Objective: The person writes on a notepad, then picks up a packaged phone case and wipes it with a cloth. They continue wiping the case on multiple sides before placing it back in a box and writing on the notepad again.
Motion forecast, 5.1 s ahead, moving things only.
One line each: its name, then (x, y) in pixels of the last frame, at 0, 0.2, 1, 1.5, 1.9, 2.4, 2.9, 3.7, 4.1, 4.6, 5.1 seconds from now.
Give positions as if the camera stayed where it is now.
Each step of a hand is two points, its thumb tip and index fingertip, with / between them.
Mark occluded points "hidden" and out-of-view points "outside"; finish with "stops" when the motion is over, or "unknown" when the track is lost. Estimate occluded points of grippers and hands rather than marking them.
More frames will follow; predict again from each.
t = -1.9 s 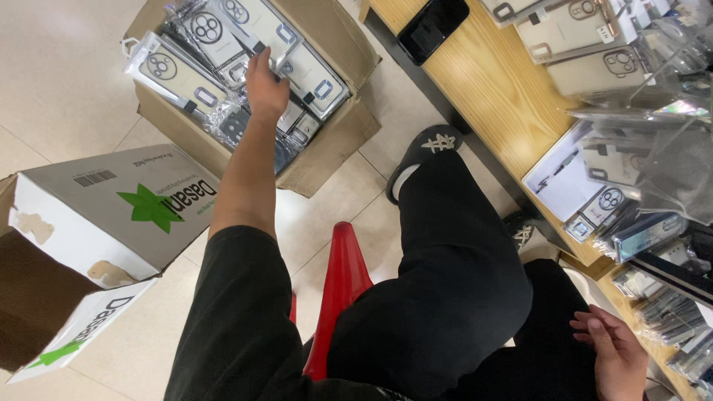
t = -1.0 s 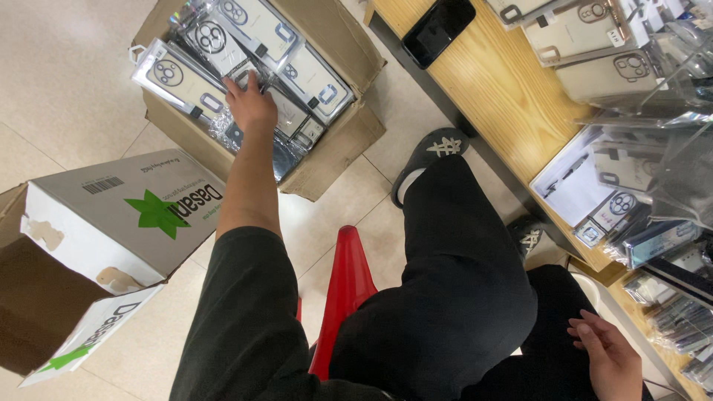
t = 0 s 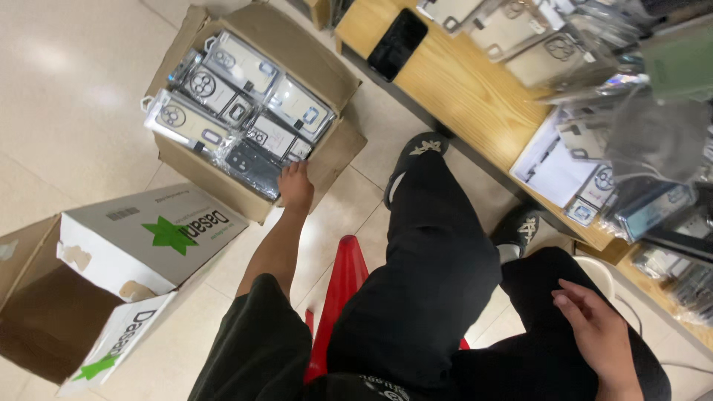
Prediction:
blue phone case in clear plastic bag: (654, 209) (654, 209) (654, 209) (654, 209) (654, 209) (654, 209) (647, 213) (652, 237) (605, 144) (619, 162) (617, 170)
gray cleaning cloth: (652, 145) (652, 145) (652, 145) (652, 145) (652, 145) (652, 145) (652, 145) (652, 145) (652, 145) (662, 128) (684, 236)
left hand: (301, 186)/(307, 164) (305, 187)/(310, 162) outside/(665, 381) outside/(658, 377) (640, 356)/(606, 368) (671, 270)/(654, 253) (610, 295)/(604, 276) (704, 299)/(663, 261) (625, 199)/(618, 151) (641, 224)/(636, 167) (609, 223)/(615, 170)
right hand: (561, 304)/(560, 287) (568, 305)/(568, 288) outside/(683, 357) (630, 348)/(607, 298) (612, 352)/(641, 313) (641, 235)/(659, 236) (638, 217)/(655, 235) (652, 326)/(682, 302) (647, 210)/(633, 202) (684, 153)/(675, 161) outside

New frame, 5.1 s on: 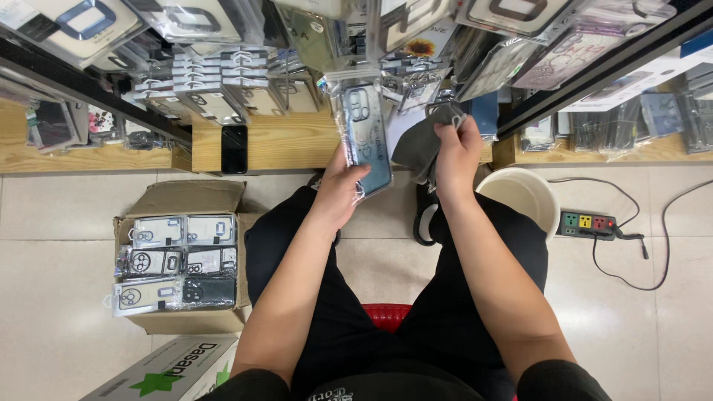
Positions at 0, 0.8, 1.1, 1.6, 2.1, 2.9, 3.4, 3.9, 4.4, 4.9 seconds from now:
blue phone case in clear plastic bag: (364, 134) (376, 132) (347, 132) (356, 145) (357, 161) (321, 143) (407, 200) (350, 146) (287, 135) (355, 143)
gray cleaning cloth: (426, 140) (386, 118) (358, 167) (418, 160) (357, 159) (382, 197) (406, 160) (363, 189) (377, 201) (415, 164)
left hand: (366, 171)/(348, 139) (368, 169)/(369, 130) (325, 152)/(326, 127) (377, 174)/(362, 131) (372, 180)/(371, 139) (330, 155)/(281, 112) (395, 223)/(394, 156) (331, 167)/(307, 123) (251, 141)/(234, 121) (373, 160)/(368, 153)
right hand: (444, 133)/(443, 129) (363, 170)/(360, 121) (341, 221)/(328, 180) (468, 158)/(443, 127) (364, 208)/(359, 154) (395, 187)/(386, 184) (382, 197)/(390, 136) (345, 242)/(329, 203) (387, 187)/(378, 185) (422, 158)/(407, 162)

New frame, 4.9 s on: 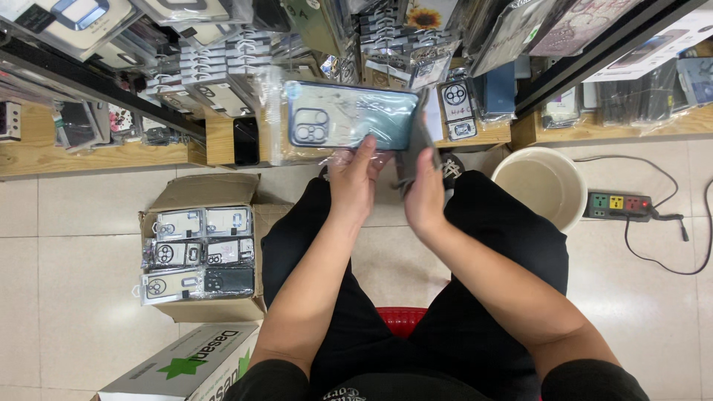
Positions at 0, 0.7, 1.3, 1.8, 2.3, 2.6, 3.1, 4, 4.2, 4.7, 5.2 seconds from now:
blue phone case in clear plastic bag: (348, 116) (306, 116) (347, 119) (347, 106) (390, 127) (408, 158) (361, 108) (402, 124) (401, 113) (405, 132) (400, 161)
gray cleaning cloth: (417, 139) (377, 181) (419, 139) (367, 160) (394, 134) (424, 103) (362, 178) (410, 147) (396, 145) (393, 146) (420, 116)
left hand: (374, 138)/(368, 131) (344, 141)/(339, 132) (375, 150)/(375, 143) (339, 137)/(353, 136) (360, 156)/(398, 141) (409, 197)/(401, 152) (345, 134)/(340, 98) (414, 199)/(398, 126) (394, 194)/(391, 130) (383, 194)/(396, 170) (385, 197)/(391, 137)
right hand: (424, 133)/(413, 141) (387, 176)/(369, 177) (435, 126)/(413, 117) (371, 230)/(340, 179) (374, 180)/(368, 131) (427, 134)/(425, 88) (362, 230)/(345, 184) (427, 174)/(403, 124) (406, 195)/(377, 145) (393, 198)/(366, 155) (423, 140)/(416, 106)

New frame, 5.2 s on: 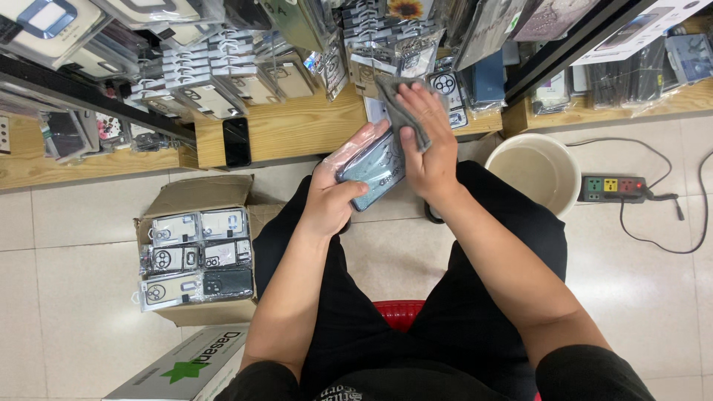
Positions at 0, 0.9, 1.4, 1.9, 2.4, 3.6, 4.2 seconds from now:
blue phone case in clear plastic bag: (384, 156) (374, 147) (371, 135) (369, 125) (327, 105) (344, 166) (372, 184)
gray cleaning cloth: (403, 109) (392, 119) (440, 87) (340, 157) (333, 166) (347, 162) (425, 122)
left hand: (372, 193)/(374, 132) (367, 182)/(361, 130) (352, 158)/(342, 119) (304, 134)/(317, 107) (254, 138)/(259, 103) (305, 151)/(343, 126) (376, 178)/(369, 130)
right hand: (407, 134)/(398, 100) (380, 152)/(379, 114) (445, 97)/(456, 119) (336, 208)/(316, 171) (343, 211)/(320, 184) (337, 226)/(320, 182) (451, 128)/(432, 110)

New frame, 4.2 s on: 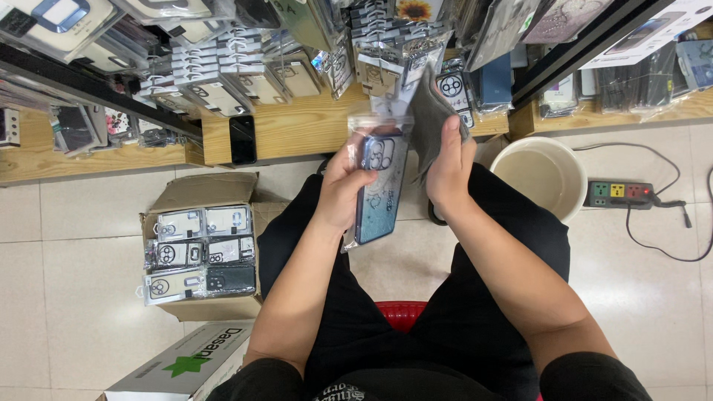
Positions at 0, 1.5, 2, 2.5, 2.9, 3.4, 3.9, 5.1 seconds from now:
blue phone case in clear plastic bag: (377, 184) (386, 184) (381, 188) (380, 182) (396, 170) (389, 198) (388, 195) (380, 201)
gray cleaning cloth: (431, 123) (377, 141) (380, 141) (381, 130) (411, 118) (375, 138) (379, 134) (369, 143)
left hand: (380, 178)/(375, 129) (380, 187)/(363, 124) (320, 156)/(369, 126) (369, 174)/(381, 136) (400, 212)/(405, 137) (388, 193)/(388, 160) (377, 183)/(376, 153) (372, 178)/(367, 122)
right hand: (457, 129)/(439, 111) (374, 193)/(350, 151) (365, 190)/(352, 144) (368, 166)/(368, 118) (429, 112)/(426, 130) (388, 186)/(352, 153) (375, 182)/(354, 147) (367, 183)/(350, 146)

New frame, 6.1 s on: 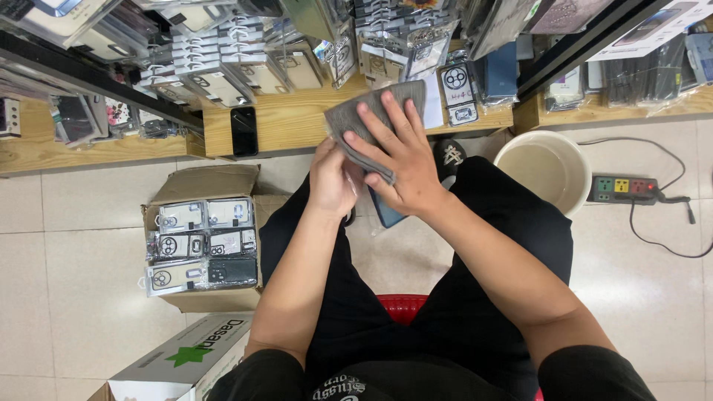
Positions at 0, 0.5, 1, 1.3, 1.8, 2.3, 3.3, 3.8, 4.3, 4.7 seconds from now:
blue phone case in clear plastic bag: (381, 184) (338, 119) (390, 126) (346, 94) (294, 102) (386, 117) (338, 97) (349, 105) (336, 116) (388, 143)
gray cleaning cloth: (374, 125) (350, 154) (392, 102) (364, 134) (373, 161) (423, 123) (391, 167) (421, 147) (348, 176) (396, 124)
left hand: (353, 140)/(363, 128) (291, 109)/(322, 90) (361, 146)/(394, 128) (310, 126)/(357, 106) (263, 112)/(270, 91) (383, 149)/(385, 122) (349, 137)/(341, 127) (355, 133)/(342, 117) (304, 135)/(347, 114) (372, 145)/(406, 145)
right hand: (365, 187)/(342, 139) (339, 208)/(319, 174) (374, 156)/(359, 111) (358, 184)/(338, 154) (386, 182)/(361, 154) (423, 101)/(405, 89) (394, 141)/(388, 146) (435, 117)/(422, 112) (340, 239)/(313, 201) (378, 176)/(370, 119)

